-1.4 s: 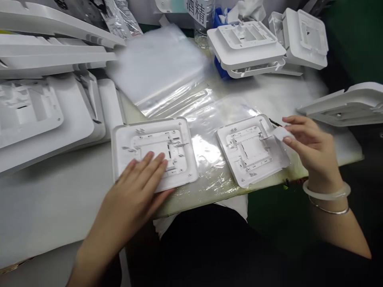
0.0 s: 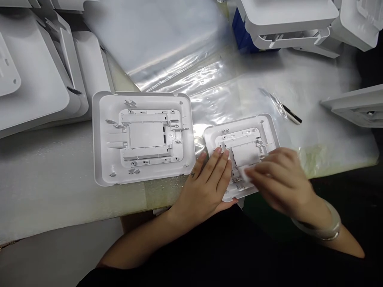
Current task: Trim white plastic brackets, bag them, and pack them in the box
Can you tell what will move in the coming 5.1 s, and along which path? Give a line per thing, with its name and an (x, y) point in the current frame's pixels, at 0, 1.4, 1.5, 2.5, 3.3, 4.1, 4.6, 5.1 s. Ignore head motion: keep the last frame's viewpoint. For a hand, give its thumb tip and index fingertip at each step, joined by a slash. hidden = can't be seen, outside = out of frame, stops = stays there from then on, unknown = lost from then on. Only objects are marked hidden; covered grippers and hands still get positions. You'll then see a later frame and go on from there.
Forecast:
white square plastic bracket: (243, 156) (252, 145) (250, 143) (246, 146) (249, 143) (243, 149) stops
small white wipe: (245, 172) hidden hidden hidden hidden (274, 145) (277, 150) (270, 136)
left hand: (241, 198)/(232, 162) (245, 192)/(239, 167) (245, 191)/(239, 166) (246, 191)/(246, 150) (241, 184)/(246, 147) (242, 189)/(249, 156) (242, 192)/(249, 157) (243, 192)/(249, 158)
right hand: (253, 177)/(244, 176) (237, 195)/(237, 197) (241, 194)/(238, 198) (240, 188)/(231, 179) (239, 184)/(232, 187) (283, 150)/(275, 145) (281, 151)/(277, 152) (276, 137)/(273, 141)

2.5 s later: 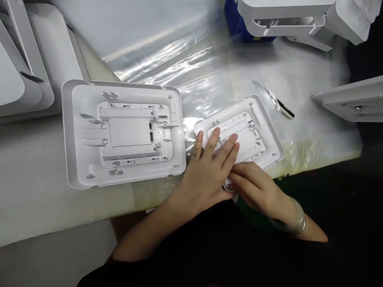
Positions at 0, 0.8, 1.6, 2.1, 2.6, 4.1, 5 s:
white square plastic bracket: (239, 142) (243, 138) (235, 145) (236, 146) (235, 146) (235, 145) (236, 157)
small white wipe: hidden hidden (268, 140) (270, 145) (264, 131) (261, 145) (271, 113)
left hand: (239, 188)/(239, 146) (234, 181)/(239, 143) (235, 185)/(242, 152) (235, 188)/(242, 154) (236, 188)/(242, 154) (234, 186)/(242, 152) (246, 206)/(251, 167)
right hand: (233, 185)/(224, 177) (232, 181)/(225, 184) (276, 145)/(268, 140) (274, 147)/(270, 147) (269, 132)/(266, 136) (268, 145)/(259, 145) (279, 115)/(271, 113)

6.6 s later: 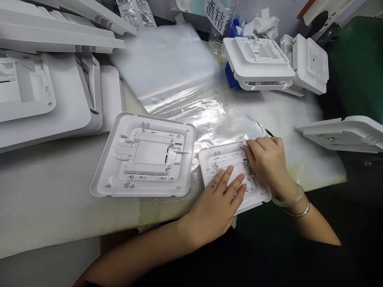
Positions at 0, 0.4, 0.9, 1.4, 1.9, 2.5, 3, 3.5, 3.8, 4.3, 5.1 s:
white square plastic bracket: (235, 177) (235, 178) (233, 178) (235, 177) (235, 177) (236, 178) (237, 179) (239, 179) (237, 182) (234, 190) (233, 190)
small white wipe: (244, 144) hidden hidden hidden hidden hidden (213, 151) (232, 151) (244, 152) (271, 171) (249, 156)
left hand: (237, 212)/(246, 186) (237, 213)/(246, 186) (237, 214)/(245, 187) (236, 214)/(246, 186) (237, 212)/(246, 186) (237, 213)/(246, 187) (236, 215)/(246, 188) (235, 215)/(247, 191) (229, 217)/(246, 197) (243, 211)/(240, 187) (247, 230)/(250, 193)
right hand: (249, 146)/(247, 146) (246, 144)/(248, 153) (231, 149)/(234, 158) (251, 144)/(253, 153) (230, 151)/(230, 160) (231, 149)/(225, 154) (221, 149)/(215, 154) (236, 148)/(235, 156) (249, 155)/(242, 153) (277, 177)/(269, 172) (253, 162)/(248, 159)

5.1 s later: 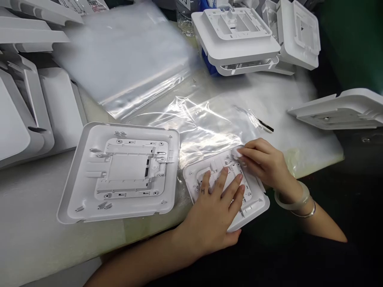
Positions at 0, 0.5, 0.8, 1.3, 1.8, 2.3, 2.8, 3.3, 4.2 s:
small white wipe: (237, 151) (231, 152) (237, 155) (260, 147) (252, 149) (246, 151) (241, 152) (233, 154) (231, 181)
left hand: (244, 229)/(244, 189) (244, 230)/(243, 189) (244, 232)/(244, 189) (245, 231)/(244, 188) (246, 232)/(244, 189) (245, 233)/(244, 190) (244, 233)/(245, 189) (243, 231)/(244, 187) (230, 241)/(232, 237)
right hand: (243, 158)/(236, 155) (240, 154)/(235, 159) (242, 158)/(237, 162) (263, 151)/(258, 151) (250, 156)/(248, 164) (246, 155)/(244, 160) (243, 154)/(245, 158) (240, 155)/(235, 156) (239, 185)/(230, 185)

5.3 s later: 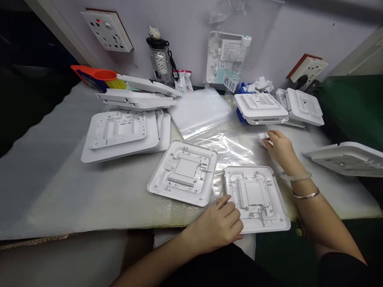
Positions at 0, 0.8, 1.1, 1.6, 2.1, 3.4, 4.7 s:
white square plastic bracket: (256, 198) (304, 206) (308, 191) (330, 214) (367, 193) (335, 191) (306, 182)
clear plastic bag: (236, 155) (241, 179) (238, 170) (247, 178) (253, 171) (250, 170) (248, 171)
left hand: (244, 237)/(232, 228) (215, 159)/(222, 159) (229, 136)/(226, 132) unknown
right hand: (264, 140)/(263, 137) (302, 232)/(315, 221) (299, 218)/(322, 209) (326, 237)/(333, 227) (373, 217)/(375, 206) (341, 213)/(346, 200) (308, 202)/(310, 195)

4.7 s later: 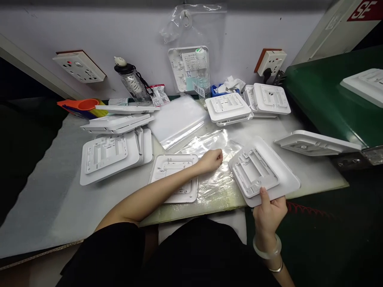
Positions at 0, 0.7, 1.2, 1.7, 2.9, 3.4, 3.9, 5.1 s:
white square plastic bracket: (263, 171) (237, 161) (235, 148) (208, 145) (225, 154) (254, 172) (234, 166) (222, 170)
clear plastic bag: (217, 169) (212, 166) (215, 155) (227, 180) (265, 187) (356, 167) (268, 174) (221, 168)
left hand: (220, 161)/(222, 163) (206, 144)/(216, 141) (215, 165)/(232, 151) (262, 242)/(292, 231) (225, 139)/(215, 133) (209, 141)/(205, 139) (200, 165)/(206, 168) (208, 174)/(209, 163)
right hand: (262, 187)/(268, 181) (232, 185)/(240, 178) (238, 169)/(243, 155) (229, 156)/(216, 155) outside/(343, 215) unknown

